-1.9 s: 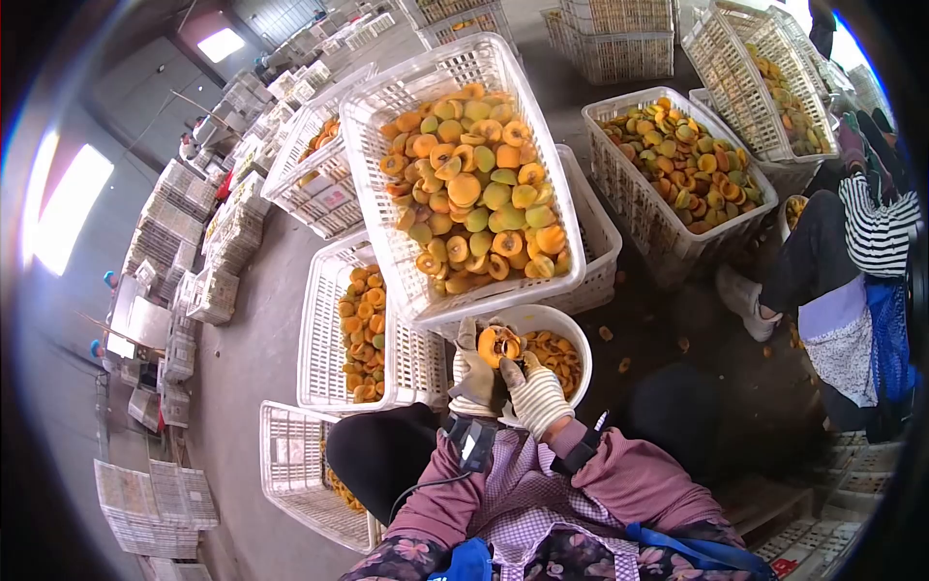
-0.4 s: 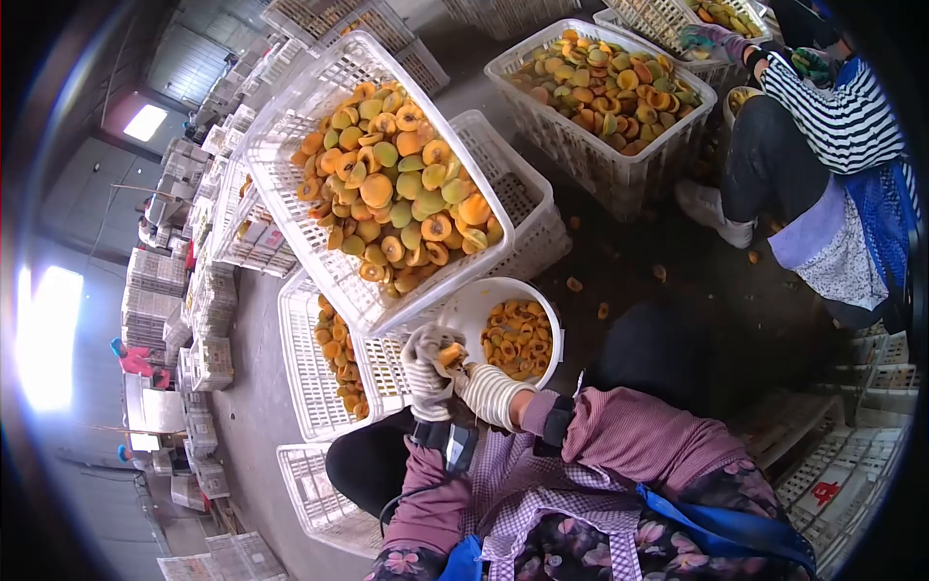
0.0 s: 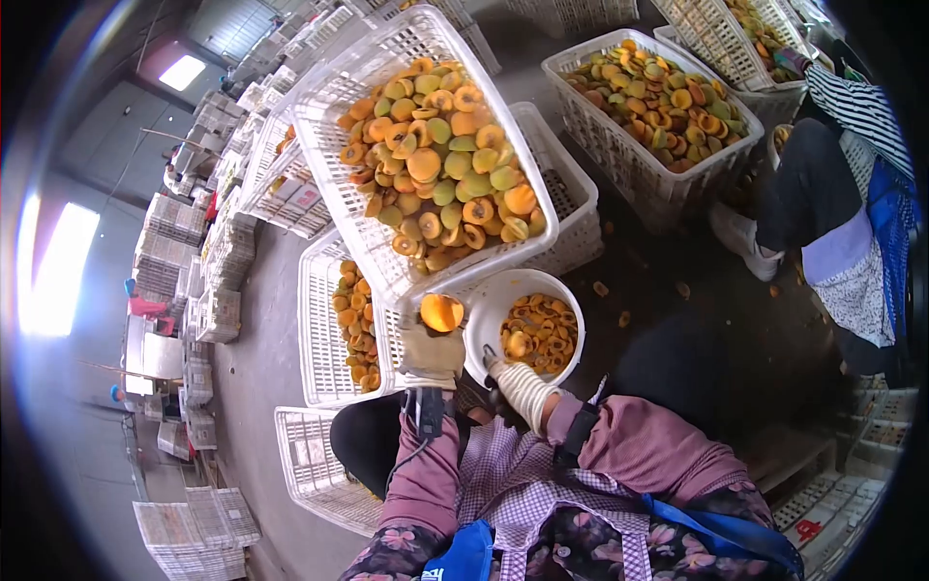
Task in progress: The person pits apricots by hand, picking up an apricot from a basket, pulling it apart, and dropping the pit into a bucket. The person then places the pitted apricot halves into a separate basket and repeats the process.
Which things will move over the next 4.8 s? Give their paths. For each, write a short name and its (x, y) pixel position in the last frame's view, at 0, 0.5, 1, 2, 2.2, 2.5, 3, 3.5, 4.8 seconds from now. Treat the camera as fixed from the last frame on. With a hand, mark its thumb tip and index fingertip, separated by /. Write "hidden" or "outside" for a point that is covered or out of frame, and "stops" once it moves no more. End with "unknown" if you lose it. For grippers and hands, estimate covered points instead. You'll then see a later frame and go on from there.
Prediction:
metal pitting knife: (489, 354) (479, 366) hidden hidden (491, 323) (483, 335) (485, 342) (480, 361) (491, 310)
orange apricot half: (441, 312) (457, 348) (432, 353) hidden hidden hidden hidden hidden hidden
yellow apricot half: hidden hidden hidden (477, 277) (486, 318) (472, 334) (473, 336) (473, 350) hidden
left hand: (455, 319)/(439, 314) (436, 334)/(445, 330) (421, 348)/(423, 340) (484, 305)/(492, 289) (477, 318)/(494, 307) (465, 327)/(470, 312) (446, 321)/(468, 321) (455, 331)/(473, 338) (447, 240)/(434, 219)
right hand: (490, 351)/(484, 383) (476, 365)/(497, 354) (504, 345)/(523, 343) (503, 323)/(496, 321) (491, 331)/(496, 323) (480, 344)/(489, 332) (481, 350)/(484, 344) (473, 370)/(477, 356) (490, 316)/(483, 339)

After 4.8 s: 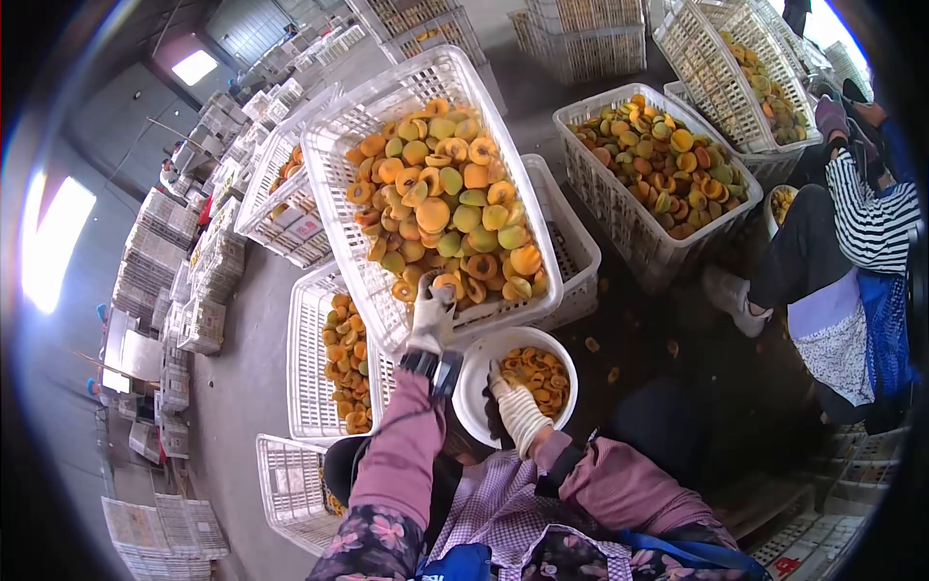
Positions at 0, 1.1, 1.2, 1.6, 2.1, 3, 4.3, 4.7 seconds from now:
metal pitting knife: (493, 370) (482, 394) (481, 396) (486, 387) (492, 375) (486, 383) (490, 402) (483, 414)
yellow-orange apricot half: (447, 288) (470, 378) (472, 388) (474, 406) hidden hidden hidden hidden
yellow apricot half: hidden hidden hidden hidden hidden (479, 379) (475, 398) (473, 410)
left hand: (451, 294)/(439, 272) (468, 370)/(469, 356) (469, 377)/(469, 366) (467, 393)/(477, 385) (462, 291)/(446, 271) (475, 380)/(465, 365) (452, 392)/(473, 384) (456, 398)/(478, 399)
right hand: (492, 376)/(484, 398) (485, 405)/(501, 404) (479, 407)/(492, 406) (469, 429)/(461, 431) (490, 378)/(485, 397) (486, 396)/(495, 390) (482, 414)/(476, 425) (481, 433)/(487, 425)

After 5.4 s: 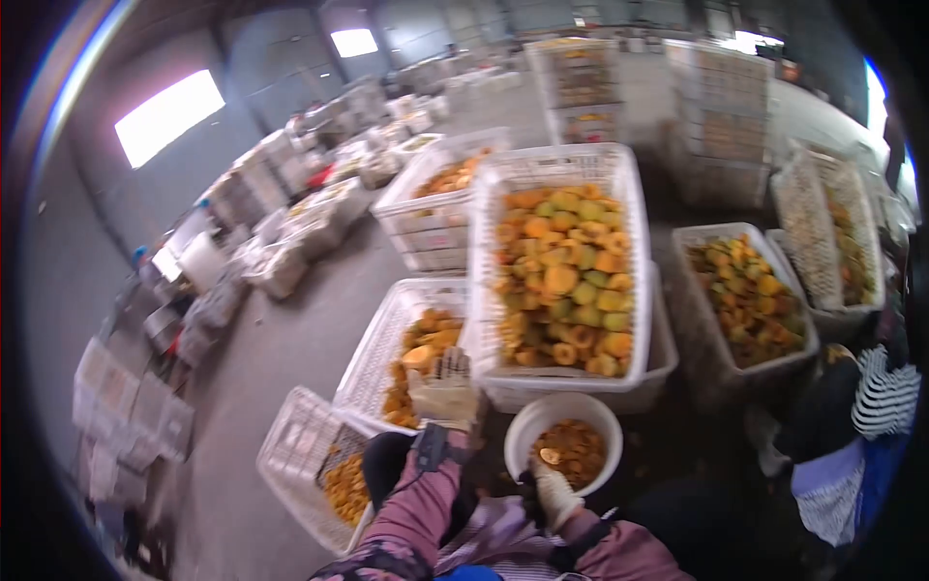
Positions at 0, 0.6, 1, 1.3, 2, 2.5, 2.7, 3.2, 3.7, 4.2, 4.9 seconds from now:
metal pitting knife: (533, 458) (556, 432) (575, 410) (592, 389) (487, 447) (481, 439) (473, 424) (501, 394) (542, 407) (577, 416) (534, 429)
orange apricot half: hidden hidden hidden hidden hidden hidden hidden hidden hidden (575, 398) (539, 413)
left hand: (412, 367)/(438, 352) (577, 264)/(563, 243) (559, 358)/(554, 319) (528, 362)/(522, 340) (528, 363)/(527, 341) (537, 357)/(539, 342) (538, 362)/(540, 345) (549, 347)/(551, 347) (543, 388)/(547, 370) (555, 368)/(572, 379) (524, 386)/(538, 398)
right hand: (534, 455)/(524, 479) (551, 437)/(540, 446) (566, 431)/(562, 430) (579, 402)/(575, 389) (441, 467)/(453, 456) (469, 458)/(468, 458) (470, 431)/(464, 428) (480, 400)/(468, 391) (563, 417)/(562, 404) (575, 415)/(583, 411) (536, 427)/(541, 434)

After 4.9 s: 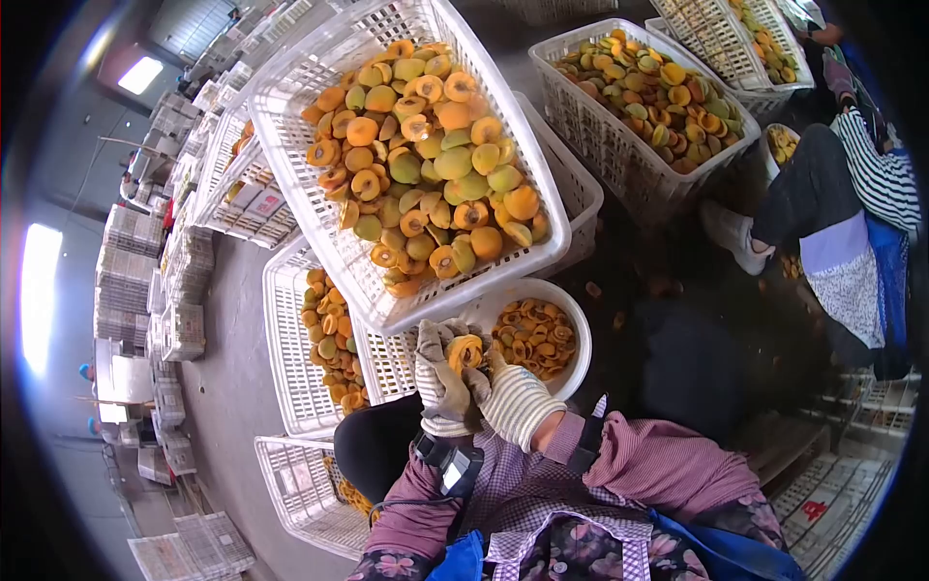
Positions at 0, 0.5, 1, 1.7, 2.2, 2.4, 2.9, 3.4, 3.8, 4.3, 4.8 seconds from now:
metal pitting knife: (473, 367) (465, 384) (477, 388) (479, 353) (487, 366) (492, 368) (503, 375) (496, 365) (491, 357) (488, 372) (496, 351)
orange apricot half: (464, 353) (451, 372) (277, 319) hidden hidden hidden hidden hidden hidden hidden hidden
orange apricot half: (444, 261) (444, 261) (444, 261) (475, 343) (470, 355) (474, 356) hidden hidden hidden hidden hidden
yellow apricot half: hidden hidden hidden hidden hidden hidden hidden (497, 310) (481, 353) (478, 361) (492, 399)
left hand: (427, 332)/(453, 334) (416, 357)/(442, 363) (347, 300)/(350, 279) (436, 326)/(466, 322) (434, 346)/(461, 350) (448, 342)/(463, 344) (335, 305)/(351, 274) (488, 315)/(490, 294) (482, 351)/(479, 330) (453, 346)/(472, 342) (496, 370)/(504, 385)
right hand: (473, 369)/(485, 365) (456, 392)/(451, 392) (473, 392)/(475, 418) (486, 363)/(500, 349) (473, 381)/(483, 378) (478, 384)/(487, 377) (501, 370)/(494, 400) (498, 346)/(497, 332) (487, 366)/(505, 353) (488, 384)/(478, 380) (477, 414)/(482, 436)

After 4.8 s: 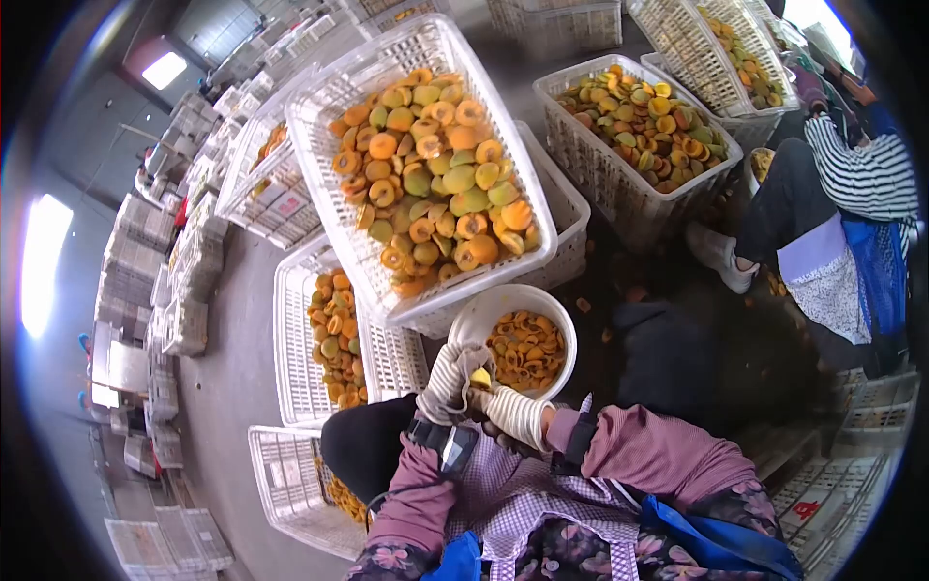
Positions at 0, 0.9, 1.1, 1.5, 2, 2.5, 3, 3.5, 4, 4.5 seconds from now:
metal pitting knife: (487, 341) (504, 301) (485, 320) (473, 344) (466, 353) (473, 356) (468, 355) (466, 356) (466, 366) (471, 351)
orange apricot half: (483, 248) (486, 270) (478, 305) (464, 332) (458, 342) (465, 343) (463, 345) (463, 350) (462, 353) (466, 383)
left hand: (486, 350)/(492, 366) (494, 279)/(482, 255) (479, 322)/(461, 293) (455, 332)/(455, 316) (430, 336)/(446, 325) (447, 342)/(461, 331) (445, 341)/(459, 336) (442, 341)/(458, 337) (449, 343)/(460, 341) (458, 363)/(474, 365)
right hand: (466, 388)/(470, 411) (497, 311)/(496, 312) (481, 332)/(485, 327) (469, 351)/(489, 349) (464, 358)/(465, 368) (468, 362)/(481, 358) (463, 364)/(472, 355) (466, 360)/(483, 346) (465, 369)/(482, 353) (454, 396)/(459, 418)

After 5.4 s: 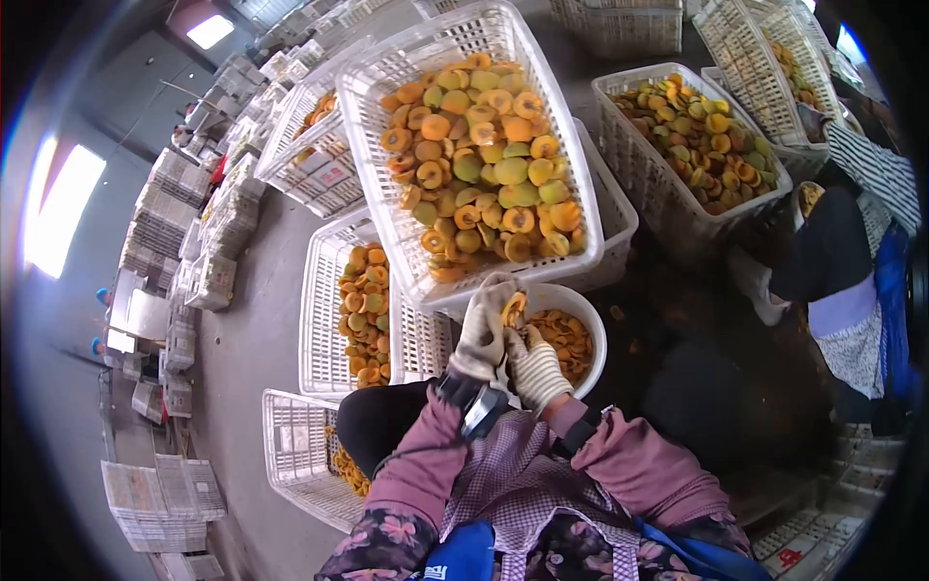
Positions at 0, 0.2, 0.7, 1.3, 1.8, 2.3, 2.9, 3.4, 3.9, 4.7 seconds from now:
metal pitting knife: (515, 322) (503, 343) (508, 351) (519, 338) (527, 319) (511, 339) (511, 357) (513, 345) (516, 333) (498, 333)
orange apricot half: (514, 308) (498, 333) (502, 338) hidden hidden hidden hidden hidden hidden hidden
yellow-green apricot half: (517, 248) (517, 248) (517, 248) (517, 248) (513, 302) (501, 328) (497, 340) (490, 368) hidden hidden
left hand: (509, 298)/(517, 289) (479, 318)/(494, 314) (483, 313)/(502, 316) (474, 235)/(472, 227) (508, 302)/(505, 279) (481, 312)/(504, 311) (490, 332)/(493, 313) (469, 333)/(483, 344) (480, 209)/(472, 192) (459, 306)/(484, 307)
right hand: (510, 332)/(509, 335) (503, 349)/(512, 343) (501, 358)/(508, 354) (521, 340)/(505, 367) (520, 318)/(518, 320) (510, 343)/(521, 331) (509, 361)/(518, 352) (479, 385)/(474, 393) (513, 336)/(503, 363) (500, 348)/(509, 340)

